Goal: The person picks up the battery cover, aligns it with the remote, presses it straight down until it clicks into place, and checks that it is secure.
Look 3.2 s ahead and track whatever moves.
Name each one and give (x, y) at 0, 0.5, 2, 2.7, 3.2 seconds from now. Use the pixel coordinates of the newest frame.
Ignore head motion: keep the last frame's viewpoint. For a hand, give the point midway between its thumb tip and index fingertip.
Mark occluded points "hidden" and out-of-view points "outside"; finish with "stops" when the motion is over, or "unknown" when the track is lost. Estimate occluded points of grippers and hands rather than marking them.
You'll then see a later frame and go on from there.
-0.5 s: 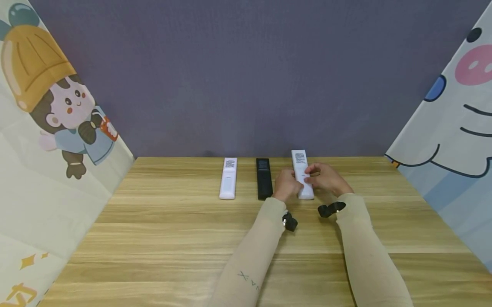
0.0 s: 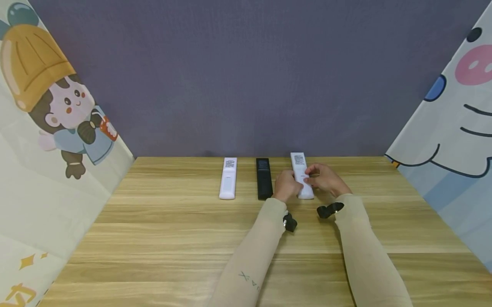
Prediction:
left hand: (302, 184) (302, 184) (302, 183) (303, 185) (305, 198)

